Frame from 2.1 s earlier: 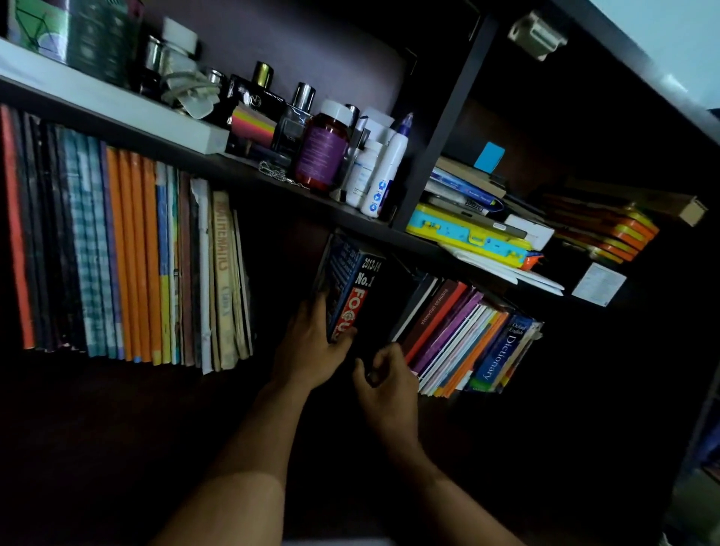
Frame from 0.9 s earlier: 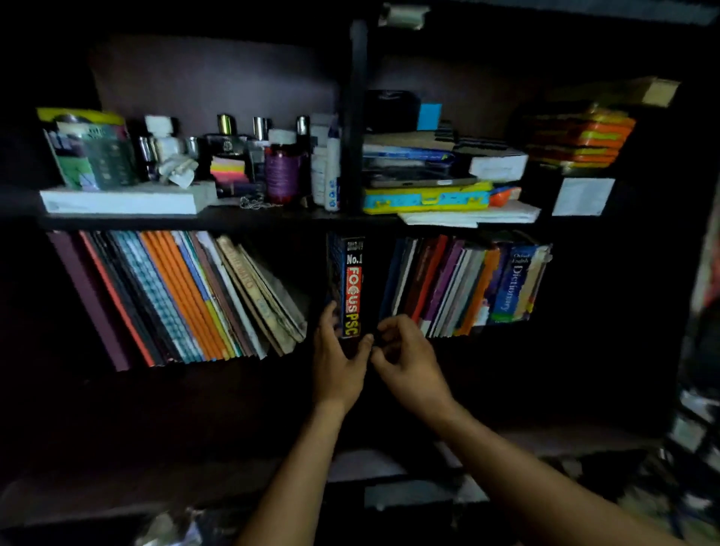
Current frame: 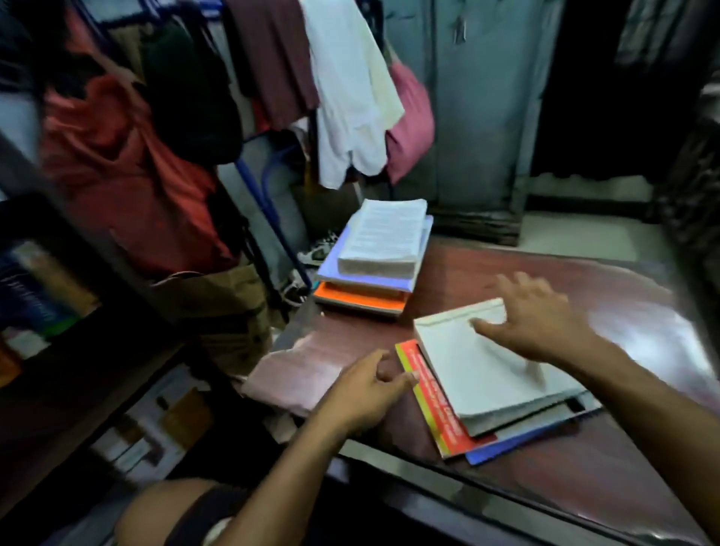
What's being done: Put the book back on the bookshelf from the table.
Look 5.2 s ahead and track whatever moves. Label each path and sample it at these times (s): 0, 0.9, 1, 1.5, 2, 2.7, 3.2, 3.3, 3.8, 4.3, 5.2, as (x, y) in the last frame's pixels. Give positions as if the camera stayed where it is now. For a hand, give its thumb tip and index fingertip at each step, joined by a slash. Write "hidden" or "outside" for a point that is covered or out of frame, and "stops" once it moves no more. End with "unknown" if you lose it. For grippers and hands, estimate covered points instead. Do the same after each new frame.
thick cream-covered book: (495, 366) (484, 378) (482, 377) (353, 391) outside outside outside outside outside outside outside
white and red English grammar book: (441, 408) (396, 408) (393, 404) (280, 415) outside outside outside stops
blue notebook: (506, 446) (474, 469) (470, 467) (348, 471) outside outside outside stops
left hand: (421, 372)/(404, 356) (430, 390)/(405, 375) (433, 390)/(402, 369) (317, 375)/(289, 367) outside outside outside outside outside outside outside
right hand: (470, 322)/(491, 287) (482, 324)/(495, 338) (481, 323)/(493, 337) (378, 332)/(382, 335) outside outside outside outside outside outside outside

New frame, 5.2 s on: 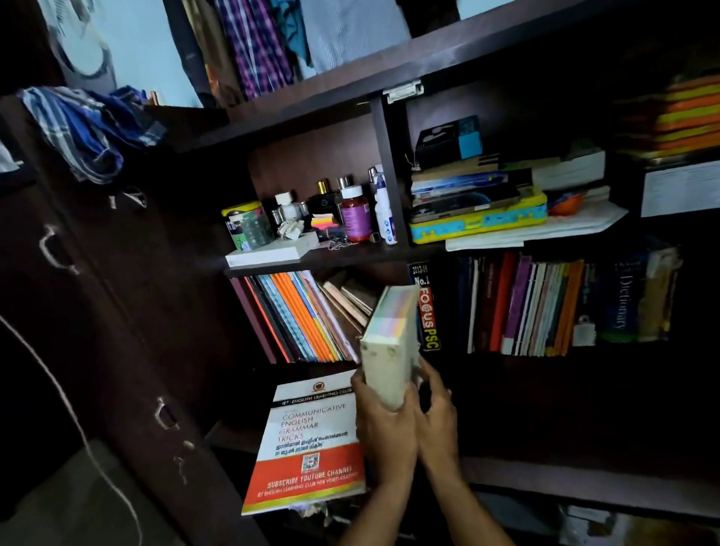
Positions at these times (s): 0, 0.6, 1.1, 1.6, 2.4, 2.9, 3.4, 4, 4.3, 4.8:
thick cream-covered book: (391, 343) (395, 347) (420, 354) (394, 343) (389, 330) (399, 315) (401, 304) stops
bunch of thin worn tan books: (347, 304) (347, 304) (353, 305) (339, 299) (336, 303) (338, 304) (350, 309) (381, 300) stops
left hand: (413, 380)/(366, 364) (407, 372)/(393, 349) (386, 321)/(374, 326) (360, 329)/(348, 328) (360, 326)/(349, 320) (366, 321)/(351, 318) (375, 320)/(347, 314) (390, 324)/(383, 314) (393, 318)/(381, 308) (397, 322)/(384, 307)
right hand: (409, 384)/(417, 358) (374, 411)/(407, 358) (384, 412)/(405, 366) (380, 403)/(402, 340) (381, 384)/(399, 335) (390, 355)/(417, 314) (390, 338)/(421, 329) (389, 342)/(394, 331) (386, 349)/(383, 336) (388, 348)/(385, 352)

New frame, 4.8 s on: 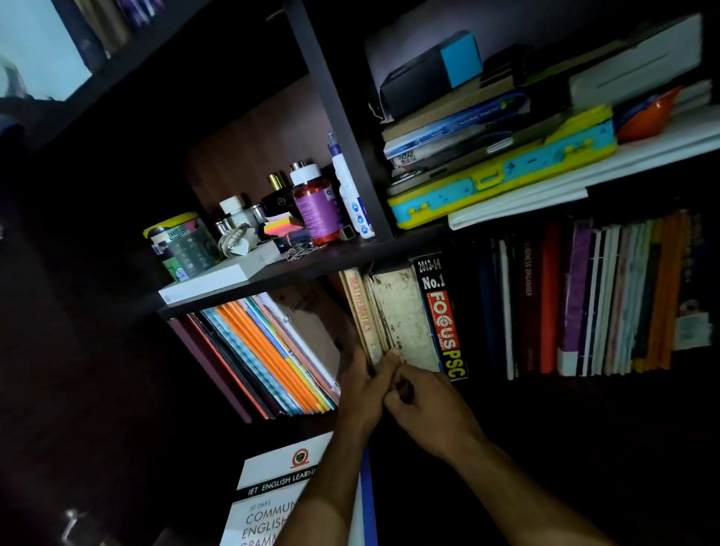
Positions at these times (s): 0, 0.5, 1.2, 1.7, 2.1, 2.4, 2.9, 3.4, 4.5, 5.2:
white and red English grammar book: (276, 501) outside (290, 497) (267, 404) (298, 400) (298, 413) (324, 340) (350, 307) (335, 330) (335, 330)
blue notebook: (367, 501) (367, 501) (367, 501) (367, 501) (367, 501) (367, 501) (367, 501) (367, 501) (343, 534) (141, 418)
left hand: (398, 348)/(380, 328) (286, 460)/(274, 452) (207, 458)/(187, 457) (235, 419)/(198, 404) (306, 420)/(294, 411) (307, 428)/(292, 420) (343, 357)/(344, 357) (363, 313)/(363, 312) (287, 497)/(260, 451) (184, 455)/(173, 450)
right hand: (389, 392)/(387, 396) (346, 471)/(368, 458) (362, 429)/(369, 434) (361, 436)/(364, 405) (356, 443)/(352, 400) (355, 439)/(355, 410) (364, 445)/(366, 432) (372, 428)/(364, 405) (353, 458)/(345, 424) (339, 474)/(344, 447)

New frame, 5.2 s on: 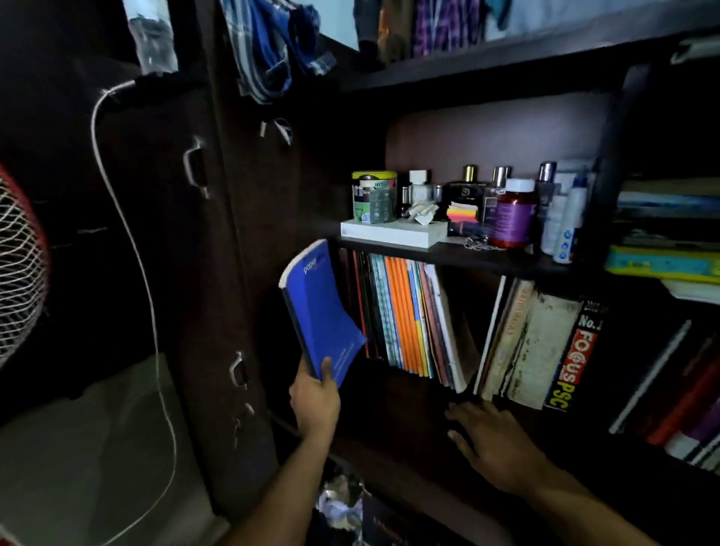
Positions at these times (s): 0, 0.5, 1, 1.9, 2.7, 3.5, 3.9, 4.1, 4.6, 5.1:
blue notebook: (321, 315) (316, 314) (323, 312) (365, 317) (362, 314) (389, 301) (389, 309) stops
row of orange and teal notebooks: (405, 315) (407, 313) (420, 318) (450, 308) (443, 325) stops
left hand: (328, 355)/(313, 347) (325, 361)/(315, 349) (325, 359)/(313, 350) (358, 370)/(350, 367) (361, 352)/(350, 353) (383, 353)/(383, 330) (419, 398)/(409, 374) (503, 470)/(494, 444) unknown
right hand: (444, 429)/(442, 411) (379, 325)/(356, 299) (396, 327)/(383, 297) (399, 348)/(395, 328) (399, 397)/(398, 359) (396, 386)/(392, 347) (434, 438)/(427, 391) outside/(522, 474) unknown

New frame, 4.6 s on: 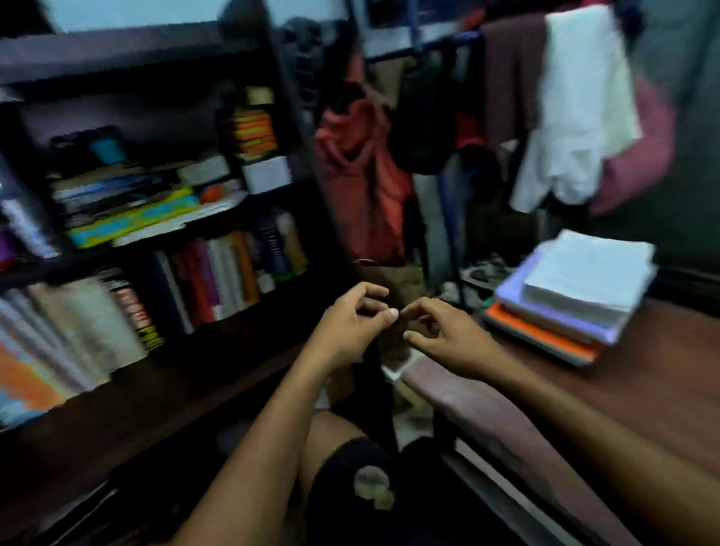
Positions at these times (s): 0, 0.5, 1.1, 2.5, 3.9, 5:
thick coverless book: (591, 276) (591, 276) (600, 268) (270, 374) (109, 420) (135, 318)
purple checked notebooks: (551, 310) (551, 310) (557, 313) (255, 438) (29, 504) (81, 486)
left hand: (396, 311)/(390, 297) (504, 360)/(492, 326) (542, 275)/(519, 278) (242, 438)/(225, 415) (138, 493)/(139, 434) (147, 329)/(118, 339)
right hand: (406, 336)/(403, 320) (571, 357)/(572, 360) (617, 315)/(633, 302) (297, 388)/(290, 378) (185, 411)/(175, 368) (147, 391)/(165, 331)

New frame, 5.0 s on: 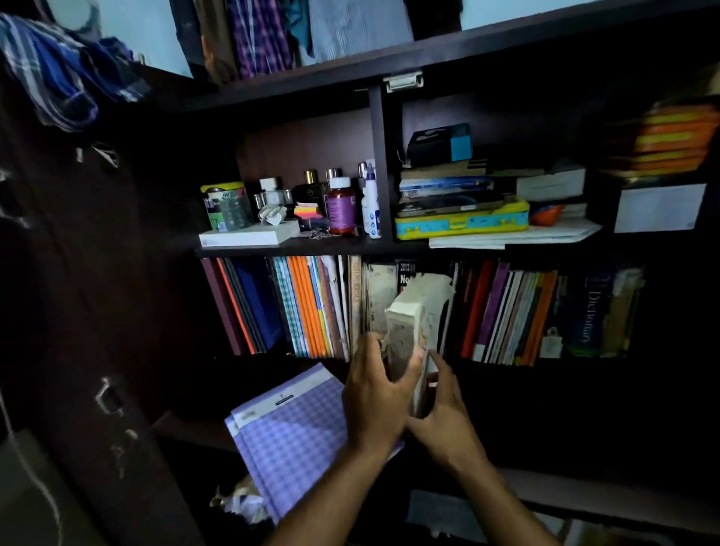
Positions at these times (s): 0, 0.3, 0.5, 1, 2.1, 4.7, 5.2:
thick cream-covered book: (380, 293) (380, 293) (380, 293) (380, 293) (377, 293) (350, 283) (343, 289)
bunch of thin worn tan books: (356, 302) (356, 302) (356, 302) (349, 293) (346, 287) (328, 278) (318, 280)
thick coverless book: (416, 332) (416, 335) (427, 331) (416, 334) (419, 332) (396, 326) (391, 322)
left hand: (422, 352)/(393, 344) (400, 365)/(395, 336) (397, 373)/(405, 345) (369, 364)/(361, 318) (385, 350)/(390, 313) (364, 320)/(354, 293) (346, 326)/(345, 293)
right hand: (391, 412)/(427, 352) (382, 388)/(413, 339) (395, 383)/(404, 360) (394, 389)/(401, 360) (397, 384)/(416, 337) (398, 382)/(393, 332) (388, 377)/(388, 321)

